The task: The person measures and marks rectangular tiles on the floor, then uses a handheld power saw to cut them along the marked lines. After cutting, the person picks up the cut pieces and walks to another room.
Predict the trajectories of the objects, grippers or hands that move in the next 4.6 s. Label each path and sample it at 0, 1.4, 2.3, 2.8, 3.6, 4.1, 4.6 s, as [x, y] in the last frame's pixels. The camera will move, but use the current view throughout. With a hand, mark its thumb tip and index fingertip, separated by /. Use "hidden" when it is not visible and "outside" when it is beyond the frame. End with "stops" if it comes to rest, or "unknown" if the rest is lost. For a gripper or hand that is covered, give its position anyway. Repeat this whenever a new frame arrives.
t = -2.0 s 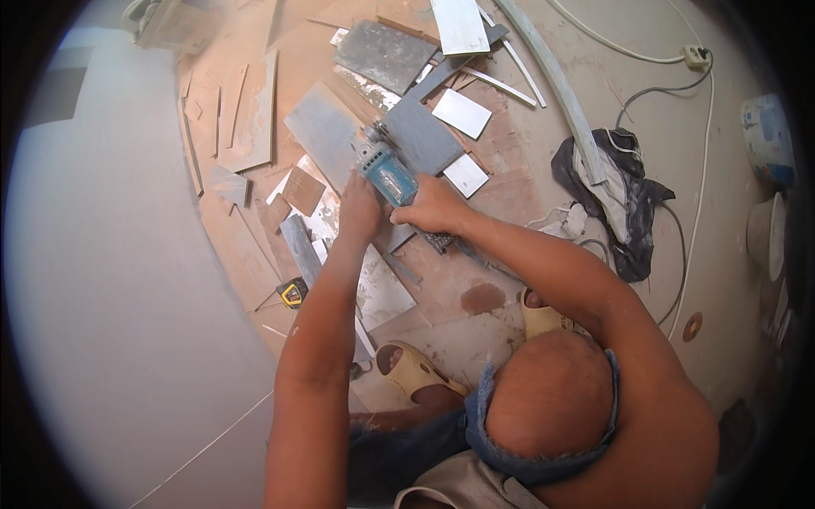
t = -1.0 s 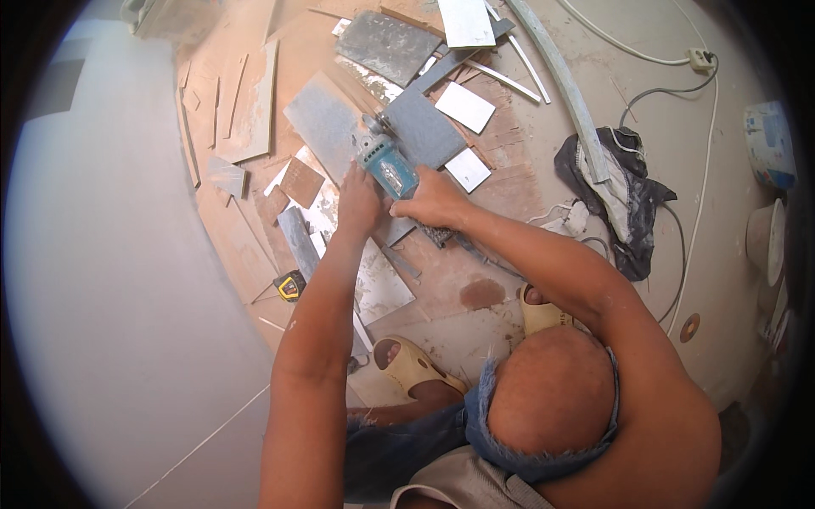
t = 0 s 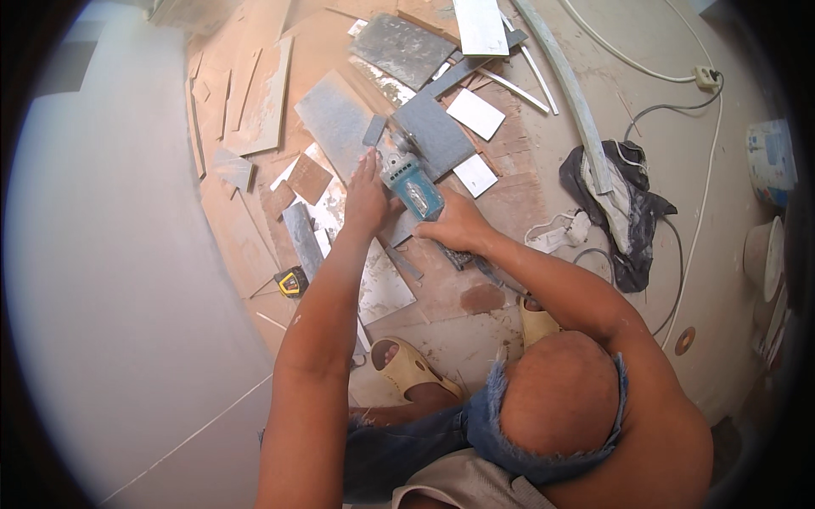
teal angle grinder: [413, 186] [428, 207] [426, 207] [431, 206] [506, 158] [511, 148] [549, 120]
left hand: [398, 201]/[379, 156] [393, 201]/[378, 154] [395, 198]/[381, 153] [403, 196]/[382, 151] [429, 201]/[397, 176] [534, 245]/[514, 207] [527, 236]/[509, 195]
right hand: [421, 230]/[429, 201] [436, 250]/[451, 224] [432, 249]/[451, 221] [440, 249]/[454, 217] [502, 202]/[518, 172] [502, 196]/[520, 165] [546, 172]/[570, 145]

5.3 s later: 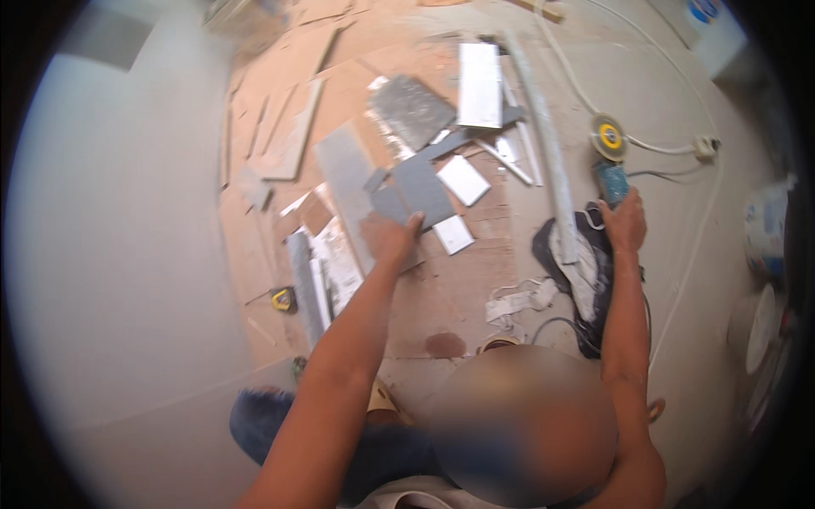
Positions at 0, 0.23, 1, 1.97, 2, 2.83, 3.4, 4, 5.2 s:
teal angle grinder: [611, 176] [594, 157] [601, 160] stops
small dark gray rectangular tile: [390, 205] [389, 218] [303, 269] [384, 279] [391, 279] [311, 234] [305, 230] [311, 233] [312, 236]
bunch of long gray tile strips: [307, 286] [307, 286] [307, 286] [319, 308] [320, 307] [313, 315] [314, 315] [313, 304] [309, 306]
left hand: [416, 216]/[369, 218] [411, 230]/[376, 234] [300, 277]/[299, 274] [331, 289]/[306, 287] [333, 292]/[307, 291] [323, 302]/[295, 303] [329, 307]/[304, 305] [323, 298]/[305, 287] [318, 298]/[305, 284]
right hand: [604, 203]/[629, 194] [589, 183]/[615, 174] [609, 190]/[636, 182] [400, 257]/[406, 254] [408, 257]/[415, 254] [321, 217]/[328, 221] [318, 208]/[322, 214] [320, 212]/[327, 215] [322, 216]/[328, 220]

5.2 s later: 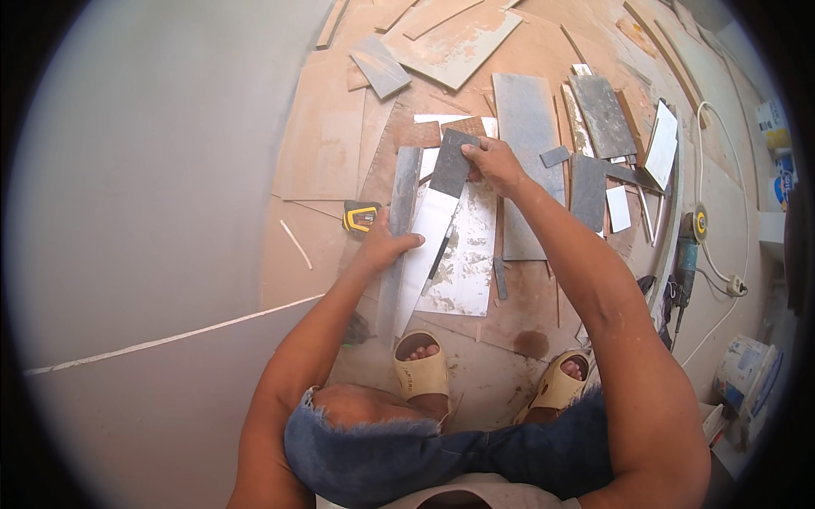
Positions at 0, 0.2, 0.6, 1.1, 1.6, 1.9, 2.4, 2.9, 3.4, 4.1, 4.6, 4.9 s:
small dark gray rectangular tile: [453, 163] [459, 161] [502, 174] [518, 201] [614, 459] hidden hidden hidden hidden hidden hidden hidden
bunch of long gray tile strips: [405, 242] [409, 244] [416, 255] [405, 260] [417, 342] outside hidden hidden hidden hidden outside outside
left hand: [421, 238]/[390, 208] [428, 241]/[397, 216] [439, 255]/[399, 234] [428, 257]/[393, 246] [432, 342]/[422, 307] outside unknown
right hand: [463, 146]/[461, 153] [470, 144]/[468, 151] [514, 159]/[509, 166] [536, 186]/[526, 193] [647, 436]/[622, 440] unknown

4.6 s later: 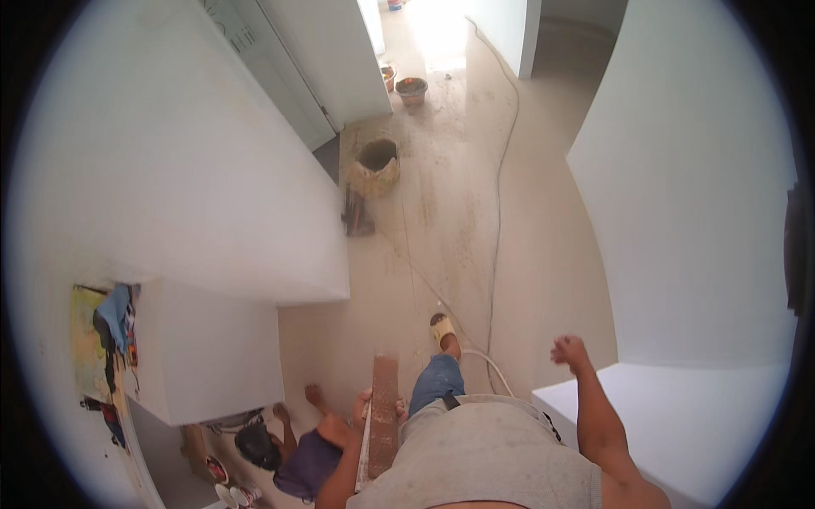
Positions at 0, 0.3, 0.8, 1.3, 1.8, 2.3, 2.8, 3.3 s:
bunch of long gray tile strips: [382, 414] [367, 309] [391, 167] [368, 104] [366, 98] [350, 83] [314, 91] [307, 103]
white door with vent and flower panel: [274, 76] [274, 76] [274, 76] [274, 76] [274, 76] [274, 76] [244, 64] [252, 76]
left hand: [368, 388]/[401, 393] [358, 274]/[391, 283] [376, 157]/[405, 160] [353, 94]/[375, 98] [343, 100]/[361, 97] [332, 91]/[340, 87] [300, 102]/[306, 97] [295, 108]/[303, 110]
right hand: [559, 342]/[557, 346] [542, 332]/[537, 346] [529, 174]/[530, 180] [522, 156]/[523, 158] [441, 76]/[446, 80] [274, 63]/[270, 68] [274, 80]/[264, 80] [276, 97]/[268, 97]

